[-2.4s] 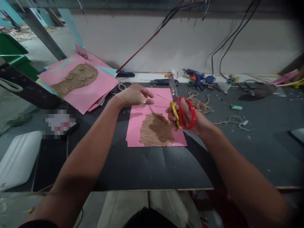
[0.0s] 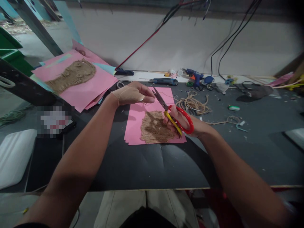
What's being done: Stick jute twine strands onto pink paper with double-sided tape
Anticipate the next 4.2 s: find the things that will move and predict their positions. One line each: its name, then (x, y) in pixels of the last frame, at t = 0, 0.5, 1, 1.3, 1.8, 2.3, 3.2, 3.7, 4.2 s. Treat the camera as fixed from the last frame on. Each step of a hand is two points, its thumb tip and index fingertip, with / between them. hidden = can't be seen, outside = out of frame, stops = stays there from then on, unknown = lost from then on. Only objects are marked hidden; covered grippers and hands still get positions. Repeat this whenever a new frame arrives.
thin jute twine strand: (144, 99) (141, 97) (140, 97) (141, 98) (140, 97) (138, 95) (139, 97) stops
left hand: (153, 101)/(155, 101) (150, 93)/(150, 99) (151, 95)/(152, 100) (151, 97)/(152, 102) (149, 95)/(149, 101) (149, 93)/(147, 100) (150, 95)/(148, 102) stops
right hand: (168, 108)/(165, 123) (170, 109)/(167, 127) (176, 109)/(163, 127) (165, 115)/(166, 128) (164, 115)/(169, 127) (171, 113)/(166, 125) (162, 117)/(167, 127) (163, 119)/(177, 135) (165, 113)/(170, 126)

